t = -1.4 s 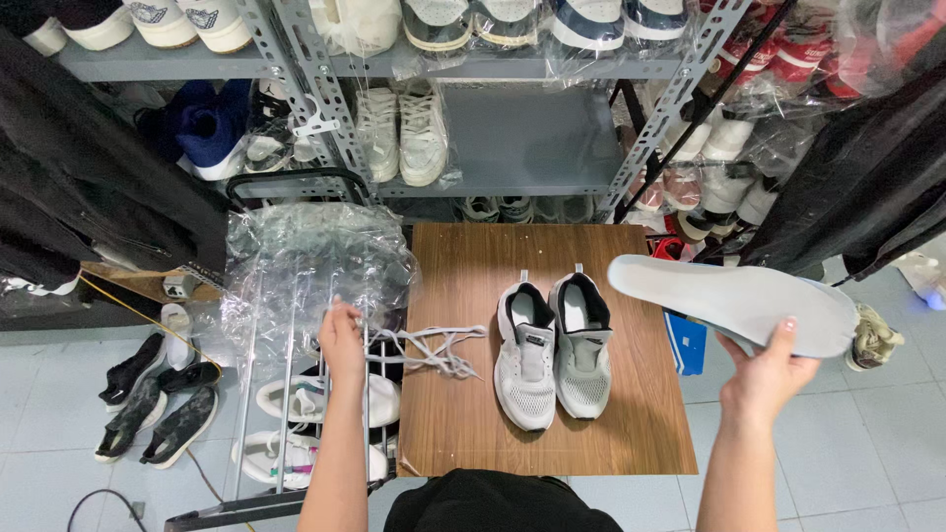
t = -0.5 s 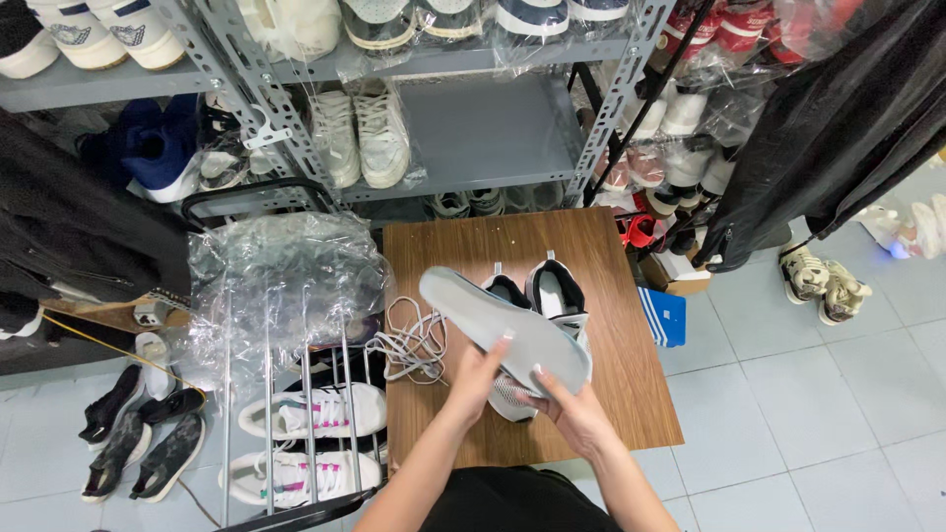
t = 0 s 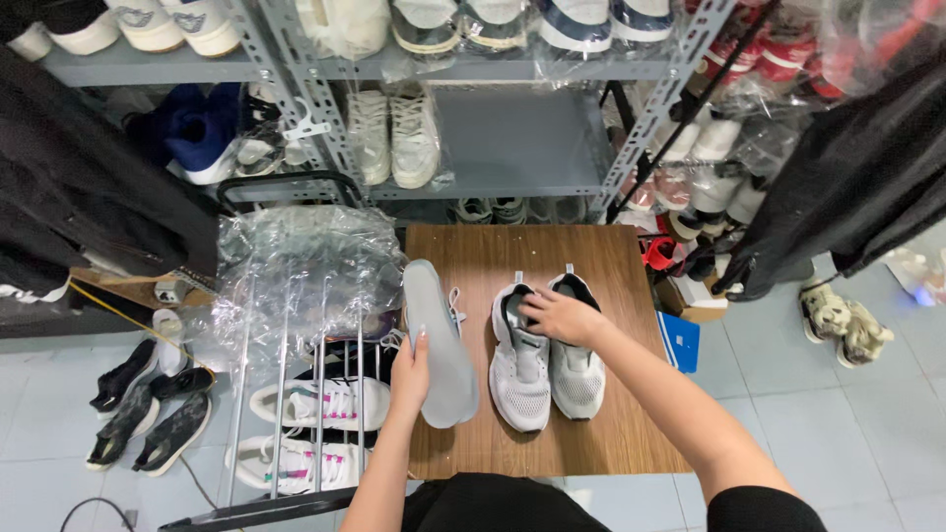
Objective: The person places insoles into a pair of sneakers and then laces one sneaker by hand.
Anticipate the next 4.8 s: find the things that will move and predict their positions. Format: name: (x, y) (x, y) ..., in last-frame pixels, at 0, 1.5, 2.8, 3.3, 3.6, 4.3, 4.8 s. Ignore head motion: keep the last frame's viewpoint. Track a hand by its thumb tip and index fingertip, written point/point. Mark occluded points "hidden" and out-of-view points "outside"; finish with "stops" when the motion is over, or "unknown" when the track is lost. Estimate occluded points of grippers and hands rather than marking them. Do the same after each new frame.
light grey Nike sneaker: (520, 362) (586, 330) stops
light grey Nike sneaker: (575, 355) (565, 340) (565, 340) (565, 340) (565, 340) (565, 340) (553, 325)
grey insole with blue underside: (438, 343) (504, 353) (537, 341) (512, 340) (523, 342) (620, 386) (581, 397)
grey insole with blue underside: (448, 355) (490, 380) (504, 324) (474, 324) (481, 321) (474, 364) (474, 348)
left hand: (425, 337)/(425, 337) (489, 352)/(487, 335) (500, 362)/(525, 361) (480, 359)/(517, 358) (484, 357)/(503, 352) (480, 364)/(448, 339) (523, 363)/(514, 332)
right hand: (550, 328)/(533, 326) (569, 336)/(608, 298) (509, 407)/(537, 362) (505, 409)/(531, 366) (510, 402)/(539, 364) (603, 410)/(631, 386) (578, 439)/(594, 410)

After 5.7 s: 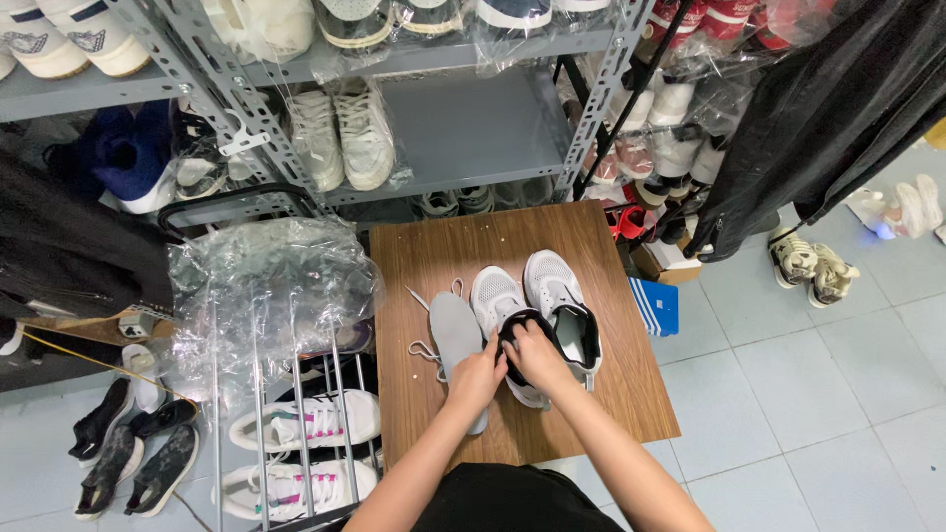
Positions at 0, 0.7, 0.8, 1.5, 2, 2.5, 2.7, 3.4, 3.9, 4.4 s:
light grey Nike sneaker: (562, 313) (562, 313) (562, 313) (562, 313) (562, 313) (562, 313) (531, 295) (580, 291) (590, 286) (588, 292)
light grey Nike sneaker: (506, 322) (506, 325) (508, 328) (508, 333) (517, 320) (483, 331) stops
grey insole with blue underside: (523, 337) (519, 352) (519, 356) (520, 351) (512, 344) stops
grey insole with blue underside: (457, 343) (457, 343) (457, 343) (458, 364) (461, 324) (580, 369) (598, 382) (626, 352) (607, 325) (600, 323)
left hand: (503, 361)/(495, 333) (503, 362)/(490, 346) (504, 362)/(492, 348) (445, 359)/(436, 366) (448, 340)/(446, 349) (505, 362)/(508, 365) (539, 398)/(531, 375) (573, 344)/(565, 346) (571, 319)/(566, 299) (571, 324)/(570, 297)
right hand: (504, 344)/(513, 329) (523, 401)/(532, 389) (526, 402)/(529, 393) (517, 389)/(524, 374) (465, 391)/(508, 326) (568, 387)/(598, 364) (597, 406)/(617, 400) (632, 384)/(659, 361) (620, 355)/(631, 327) (603, 350)/(621, 329)

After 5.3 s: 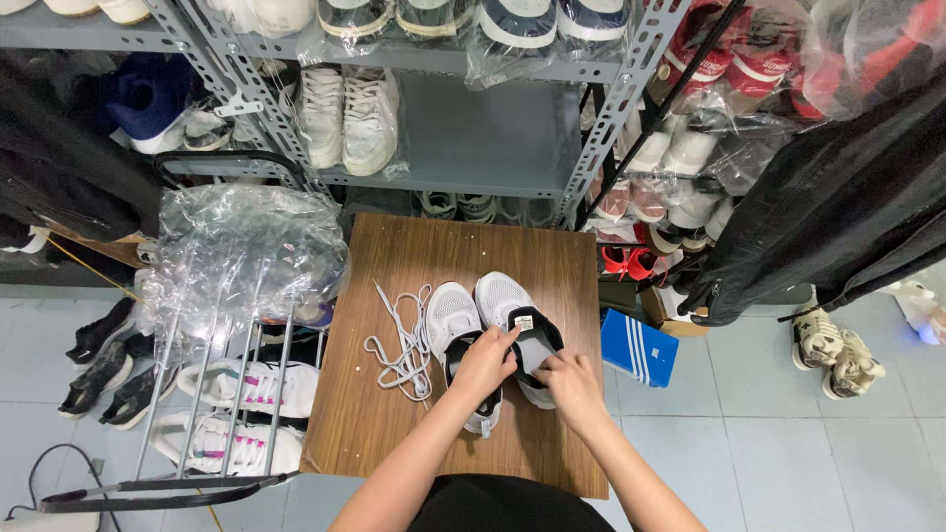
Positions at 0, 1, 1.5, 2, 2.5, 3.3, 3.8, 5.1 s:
light grey Nike sneaker: (517, 328) (514, 339) (514, 329) (458, 363) (460, 351) (473, 334) (478, 331) (473, 349)
light grey Nike sneaker: (457, 337) (456, 337) (492, 356) (532, 361) (529, 358) (526, 349) (529, 352) (527, 360)
grey insole with blue underside: (535, 356) (529, 358) (512, 342) (493, 324) (472, 304) stops
left hand: (511, 358)/(518, 329) (483, 350)/(486, 334) (425, 400)/(416, 364) (400, 385)/(398, 360) (481, 362)/(453, 326) (487, 333)/(471, 318) (485, 326)/(478, 312) (466, 312)/(466, 297)
right hand: (556, 387)/(538, 373) (517, 395)/(533, 378) (524, 358)/(525, 340) (513, 330)/(499, 332) (520, 365)/(538, 340) (513, 343)/(526, 337) (525, 334)/(533, 322) (559, 331)/(572, 317)

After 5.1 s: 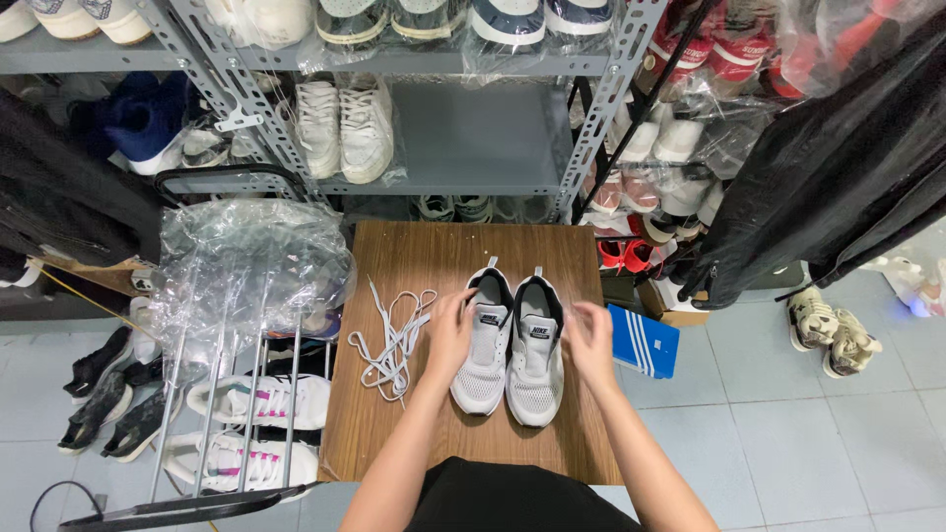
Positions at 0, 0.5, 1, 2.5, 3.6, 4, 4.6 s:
light grey Nike sneaker: (535, 352) (534, 331) (535, 322) (540, 308) stops
light grey shoelace: (389, 347) (389, 347) (389, 347) (390, 345) (379, 334) (396, 371) (444, 364)
light grey shoelace: (392, 350) (392, 350) (392, 350) (395, 344) (525, 357) (582, 327) (507, 371)
left hand: (473, 308)/(471, 294) (508, 402)/(454, 349) (512, 403)/(458, 353) (401, 396)/(396, 378) (245, 330)/(255, 332) (229, 340)/(247, 331) (447, 360)/(446, 344)
right hand: (565, 321)/(577, 307) (522, 397)/(558, 343) (480, 309)/(484, 305) (544, 383)/(571, 338) (667, 307)/(676, 302) (715, 311)/(700, 299) (517, 360)/(524, 363)

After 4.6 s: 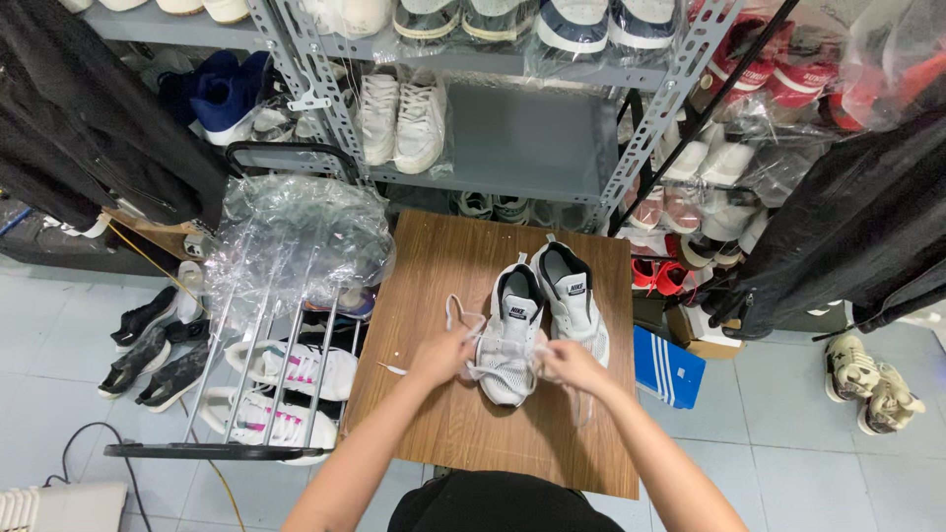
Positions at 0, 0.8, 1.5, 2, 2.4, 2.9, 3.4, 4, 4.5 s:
light grey Nike sneaker: (511, 332) (511, 332) (467, 334) (467, 342) (457, 332) stops
light grey shoelace: (470, 343) (427, 323) (418, 324) (418, 324) (426, 338) (429, 362) (372, 331) (462, 357) (431, 365)
light grey shoelace: (529, 359) (749, 180) (605, 229) (543, 273) (552, 272) stops
left hand: (470, 345)/(471, 330) (445, 337)/(430, 333) (448, 336)/(436, 332) (442, 361)/(431, 352) (432, 350)/(445, 354) (424, 370)/(429, 391) (314, 328)/(331, 345) (461, 357)/(461, 330) (402, 352)/(400, 367)
right hand: (539, 353)/(546, 358) (815, 110)/(793, 159) (619, 193)/(618, 210) (551, 303)/(556, 274) (521, 376)/(546, 348) (434, 379)/(430, 343) (457, 366)/(453, 366) (525, 368)/(529, 366) (528, 376)/(531, 368)

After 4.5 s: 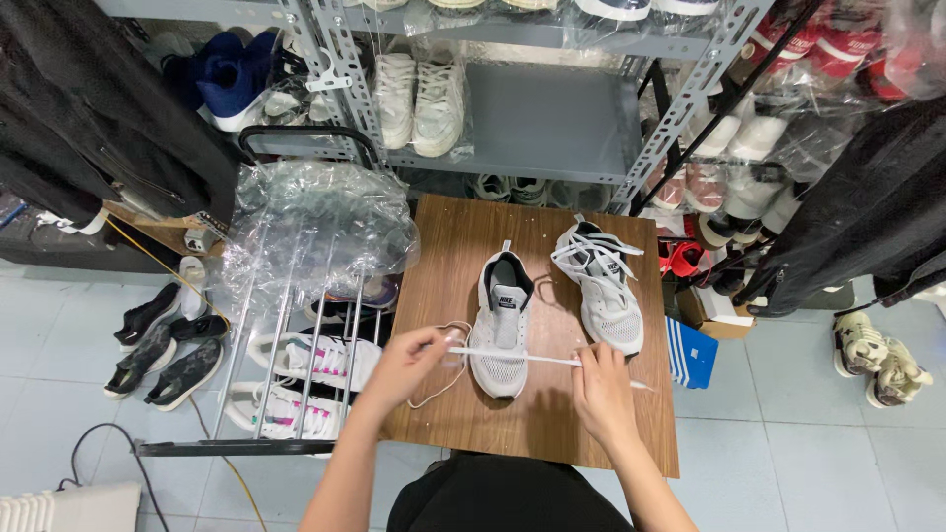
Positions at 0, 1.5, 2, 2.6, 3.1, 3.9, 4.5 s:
light grey shoelace: (480, 355) (438, 363) (437, 361) (432, 367) (430, 365) (432, 362) (428, 349)
left hand: (448, 342)/(445, 357) (518, 355)/(517, 363) (511, 365)/(514, 346) (520, 364)/(512, 342) (518, 363)/(520, 343) (525, 348)/(506, 344) (487, 312)/(482, 308)
right hand: (576, 363)/(577, 355) (541, 348)/(541, 344) (532, 345)/(536, 342) (526, 345)/(531, 340) (521, 355)/(520, 326) (520, 349)/(533, 331) (531, 367)/(530, 330)

